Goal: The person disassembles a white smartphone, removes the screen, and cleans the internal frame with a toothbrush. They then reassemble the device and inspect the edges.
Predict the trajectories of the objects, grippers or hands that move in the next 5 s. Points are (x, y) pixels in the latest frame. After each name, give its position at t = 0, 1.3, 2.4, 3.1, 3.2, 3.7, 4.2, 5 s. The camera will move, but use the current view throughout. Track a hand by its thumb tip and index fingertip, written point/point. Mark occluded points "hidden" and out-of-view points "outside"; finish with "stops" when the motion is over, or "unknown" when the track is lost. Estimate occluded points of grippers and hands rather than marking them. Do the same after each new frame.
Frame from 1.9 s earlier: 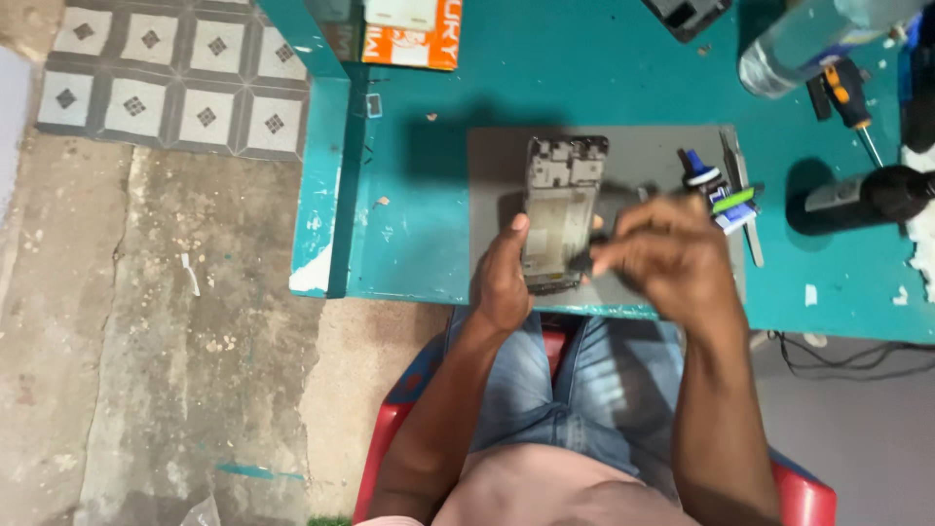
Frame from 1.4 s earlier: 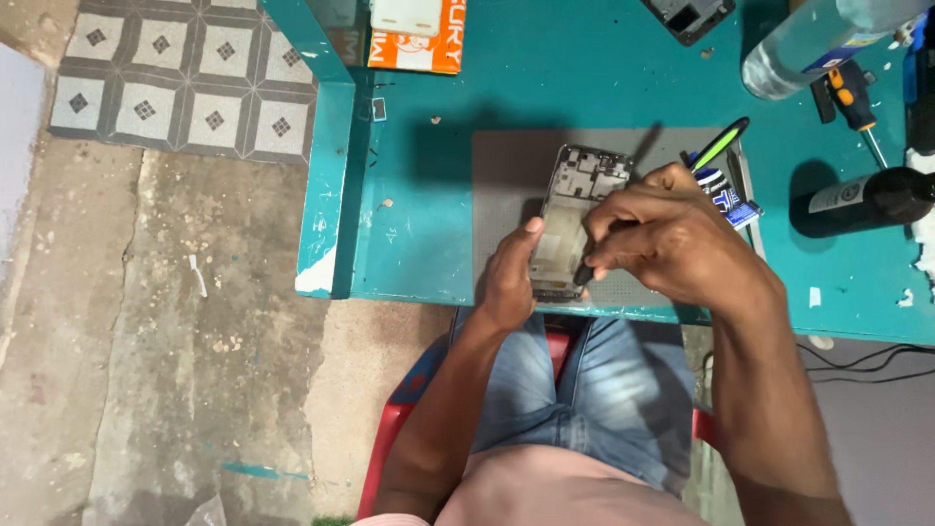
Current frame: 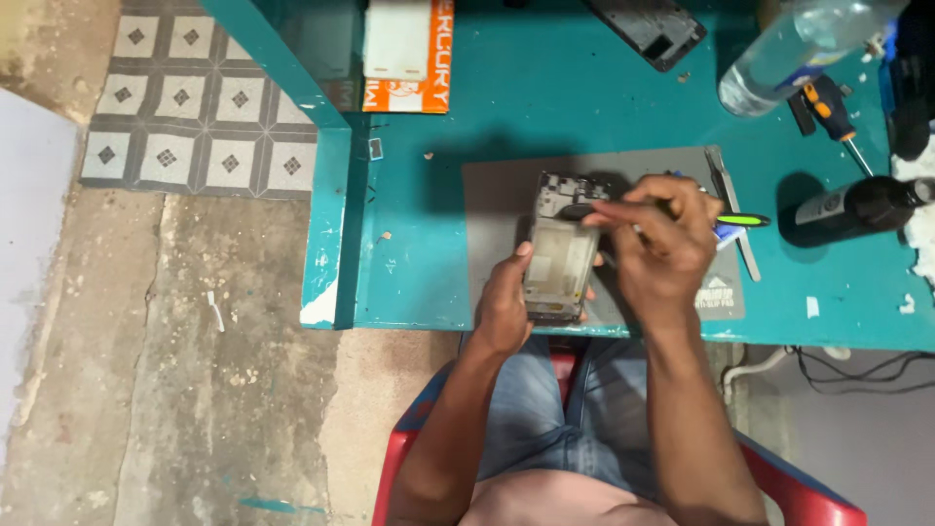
green and black toothbrush: (668, 216) (649, 243) (637, 272) (644, 277) (650, 276) (633, 287) stops
left hand: (521, 245)/(575, 246) (507, 239)/(564, 241) (501, 234)/(556, 226) (505, 240)/(561, 233) (506, 240)/(567, 235) (508, 241)/(577, 240) (512, 242)/(584, 245) (509, 250)/(575, 250)
right hand: (592, 220)/(591, 203) (581, 263)/(572, 257) (576, 292)/(569, 280) (577, 291)/(573, 274) (582, 288)/(582, 268) (585, 293)/(578, 276) (588, 294)/(579, 278) (586, 306)/(578, 287)

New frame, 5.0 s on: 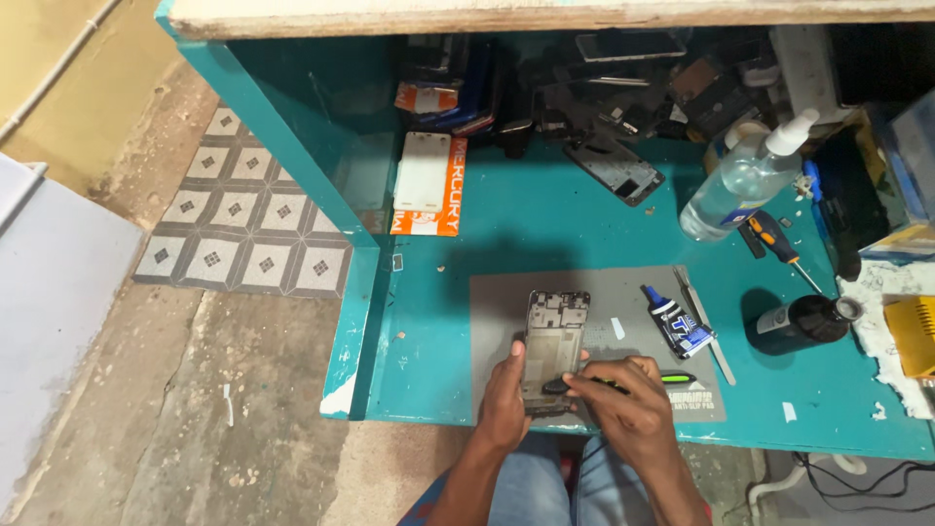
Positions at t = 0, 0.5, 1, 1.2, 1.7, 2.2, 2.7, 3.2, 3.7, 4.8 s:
green and black toothbrush: (619, 383) (630, 379) (603, 384) (615, 358) (606, 347) (630, 330) (614, 334) (618, 350) (640, 357) (576, 354)
left hand: (515, 343)/(569, 347) (506, 342)/(564, 345) (505, 344)/(562, 346) (513, 349)/(560, 356) (515, 346)/(562, 356) (514, 349)/(573, 369) (512, 346)/(571, 361) (511, 351)/(566, 363) (506, 350)/(565, 355) (510, 352)/(567, 352)
right hand: (581, 395)/(572, 375) (582, 392)/(568, 376) (569, 397)/(554, 380) (579, 373)/(562, 360) (579, 349)/(563, 341) (589, 334)/(577, 328) (584, 340)/(575, 324) (591, 350)/(581, 334) (610, 358)/(600, 342) (591, 330)/(617, 290)

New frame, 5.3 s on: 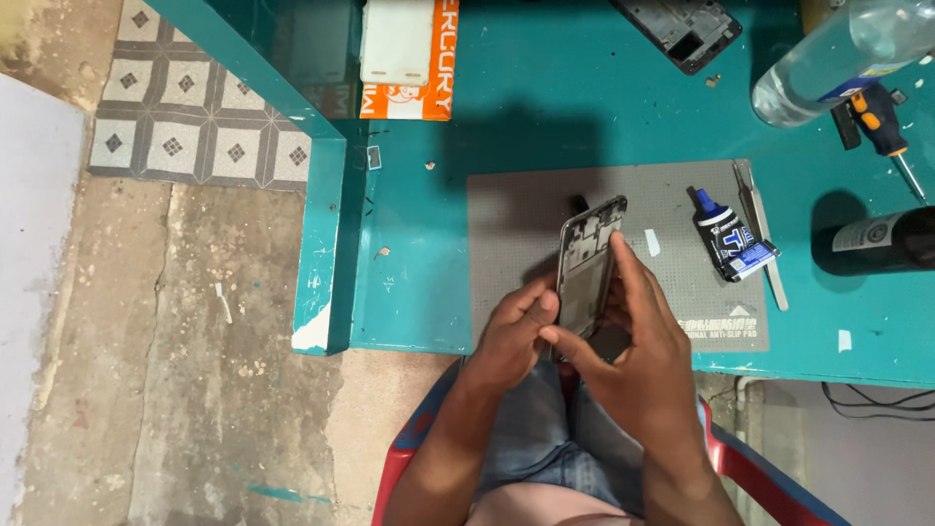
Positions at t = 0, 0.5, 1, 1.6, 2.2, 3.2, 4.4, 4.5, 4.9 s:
white smartphone with exposed frame: (586, 273) (590, 277) (595, 278) (595, 281) (596, 282) (602, 282) (611, 275) stops
left hand: (547, 291)/(581, 272) (560, 301)/(584, 266) (572, 301)/(595, 262) (569, 300)/(600, 273) (574, 300)/(603, 277) (553, 291)/(586, 267) (542, 286)/(573, 273) (542, 286)/(573, 273) (544, 287)/(572, 266)
right hand: (546, 334)/(618, 233) (563, 335)/(616, 240) (575, 333)/(619, 238) (577, 335)/(617, 239) (581, 336)/(619, 241) (634, 331)/(625, 252) (678, 306)/(629, 264) (680, 305)/(629, 269) (678, 300)/(630, 274)

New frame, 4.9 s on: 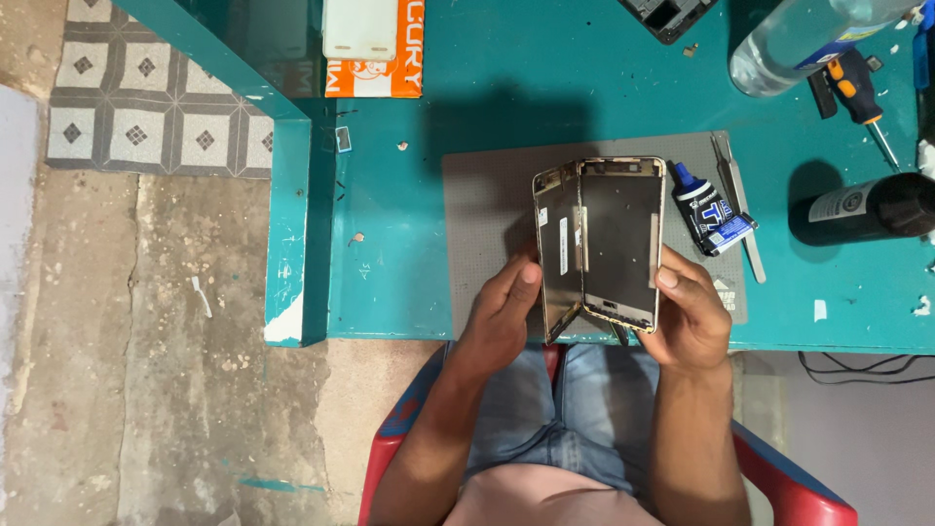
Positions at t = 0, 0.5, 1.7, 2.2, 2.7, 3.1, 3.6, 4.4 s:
white smartphone with exposed frame: (599, 247) (595, 248) (584, 257) (588, 260) (594, 268) (587, 280) (619, 307) (596, 304)
left hand: (532, 267)/(562, 242) (537, 272)/(563, 242) (594, 300)/(559, 229) (600, 300)/(559, 234) (559, 279)/(535, 238) (553, 294)/(547, 281) (553, 313)/(556, 307) (560, 302)/(568, 302)
right hand: (671, 276)/(621, 249) (661, 282)/(620, 245) (620, 302)/(610, 268) (622, 294)/(618, 270) (639, 293)/(629, 288) (636, 298)/(627, 310) (648, 325)/(652, 267) (575, 339)/(614, 308)

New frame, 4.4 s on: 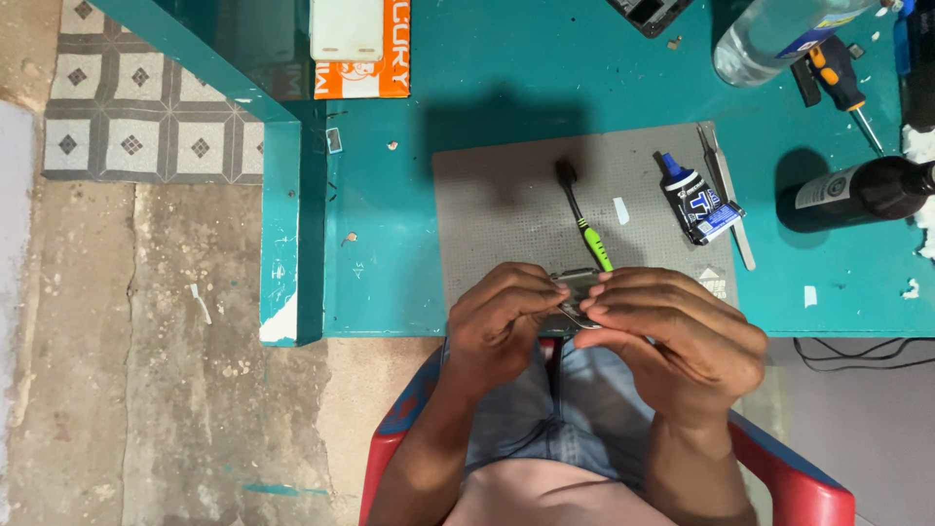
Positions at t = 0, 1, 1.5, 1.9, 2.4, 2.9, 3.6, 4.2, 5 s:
white smartphone with exposed frame: (584, 297) (588, 301) (592, 313) (600, 307) (597, 306) (592, 314) (585, 325) (579, 333) (577, 330)
left hand: (550, 296)/(557, 296) (543, 290)/(544, 286) (534, 325)/(563, 291) (551, 323)/(574, 319) (558, 328)/(561, 306) (571, 344)/(560, 310) (563, 358)/(550, 303) (560, 368)/(545, 305) (561, 348)/(545, 308)
right hand: (563, 333)/(600, 300) (613, 298)/(632, 286) (601, 316)/(634, 291) (612, 303)/(632, 295) (597, 307)/(620, 301) (602, 314)/(623, 318) (576, 364)/(604, 351) (554, 391)/(570, 354) (554, 363)/(590, 327)

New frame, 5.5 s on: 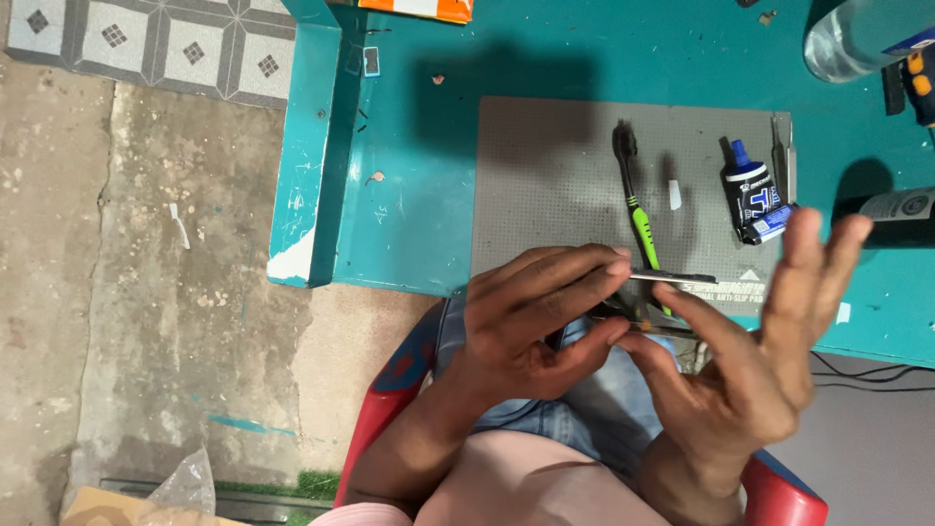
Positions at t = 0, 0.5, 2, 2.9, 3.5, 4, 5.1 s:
white smartphone with exposed frame: (643, 297) (654, 299) (664, 289) (662, 289) (645, 286) (636, 285) (635, 239)
left hand: (626, 323)/(622, 270) (638, 325)/(634, 278) (637, 315)/(637, 284) (629, 310)/(632, 283) (602, 295)/(625, 262) (590, 288)/(608, 273) (573, 236)/(577, 218)
right hand: (607, 327)/(660, 281) (617, 333)/(659, 291) (627, 320)/(672, 298) (632, 314)/(674, 296) (651, 291)/(676, 284) (652, 292)/(667, 291) (701, 221)/(700, 203)

